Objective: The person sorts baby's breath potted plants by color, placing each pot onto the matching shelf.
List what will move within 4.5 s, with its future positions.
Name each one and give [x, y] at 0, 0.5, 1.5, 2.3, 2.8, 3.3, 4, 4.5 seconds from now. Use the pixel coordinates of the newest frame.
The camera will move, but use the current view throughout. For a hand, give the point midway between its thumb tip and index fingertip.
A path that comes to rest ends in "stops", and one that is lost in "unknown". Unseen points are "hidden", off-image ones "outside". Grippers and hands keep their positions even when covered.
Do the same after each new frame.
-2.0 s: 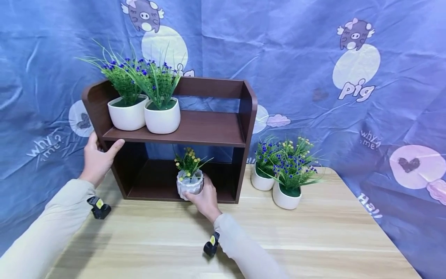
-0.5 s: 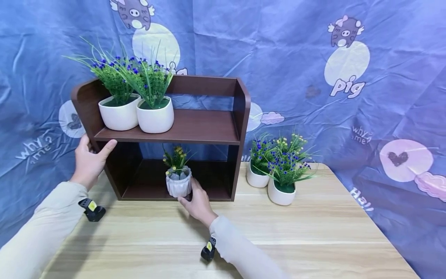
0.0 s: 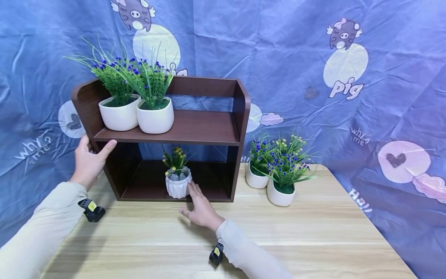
yellow-flowered plant in ribbed gray-white pot: [178, 177] [174, 176] [164, 169] stops
right hand: [187, 197] [183, 197] [168, 188] [169, 188] [181, 192] [208, 205] [282, 205] [294, 196]

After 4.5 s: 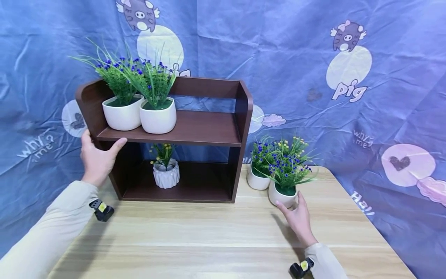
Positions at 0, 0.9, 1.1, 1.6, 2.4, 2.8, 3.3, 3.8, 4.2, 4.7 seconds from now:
purple-flowered plant in white pot: [284, 183] [285, 182] [285, 182] [285, 185] [278, 197] [268, 203] [244, 206] [217, 206] [207, 181] [206, 132]
right hand: [296, 198] [293, 193] [293, 193] [292, 197] [286, 207] [275, 211] [252, 216] [225, 218] [214, 198] [214, 147]

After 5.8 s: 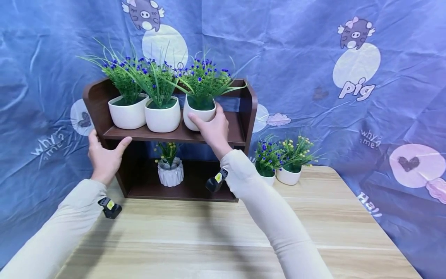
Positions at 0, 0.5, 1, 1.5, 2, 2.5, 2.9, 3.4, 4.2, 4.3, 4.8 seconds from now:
right hand: [205, 105] [203, 108] [206, 111] [207, 112] [207, 130] [222, 168] [246, 192] [269, 190] [271, 176] stops

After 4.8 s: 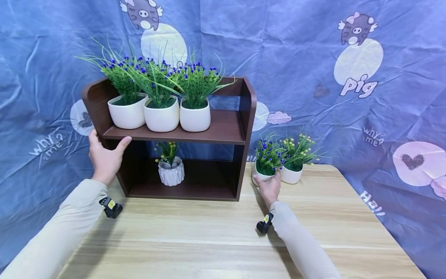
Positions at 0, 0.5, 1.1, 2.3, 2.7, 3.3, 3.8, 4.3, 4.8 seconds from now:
purple-flowered plant in white pot with lettering: [266, 165] [266, 165] [264, 169] [269, 177] [269, 178] [265, 174] [250, 150] [237, 133] [231, 127]
right hand: [271, 173] [270, 173] [269, 178] [273, 189] [273, 192] [268, 188] [252, 170] [239, 150] [237, 139]

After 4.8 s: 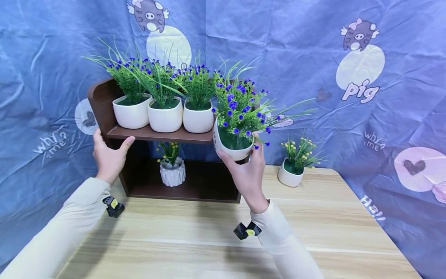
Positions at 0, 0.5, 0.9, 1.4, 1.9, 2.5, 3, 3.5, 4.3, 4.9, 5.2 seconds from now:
purple-flowered plant in white pot with lettering: [236, 129] [235, 126] [234, 118] [232, 111] [230, 107] [230, 104] stops
right hand: [240, 141] [238, 137] [243, 132] [231, 136] [224, 144] [221, 145] [220, 141] [220, 141] [222, 147] [258, 163] [279, 172]

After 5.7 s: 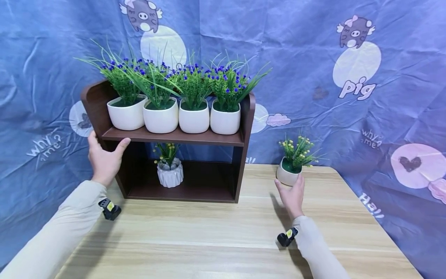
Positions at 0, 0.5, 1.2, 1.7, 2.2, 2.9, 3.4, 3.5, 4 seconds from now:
yellow-flowered plant in smooth white pot: [291, 165] [292, 166] [292, 166] [292, 166] [292, 167] [287, 174] [286, 182] [284, 184] [269, 203]
right hand: [294, 177] [296, 175] [298, 172] [297, 171] [298, 173] [295, 181] [295, 190] [294, 193] [278, 213]

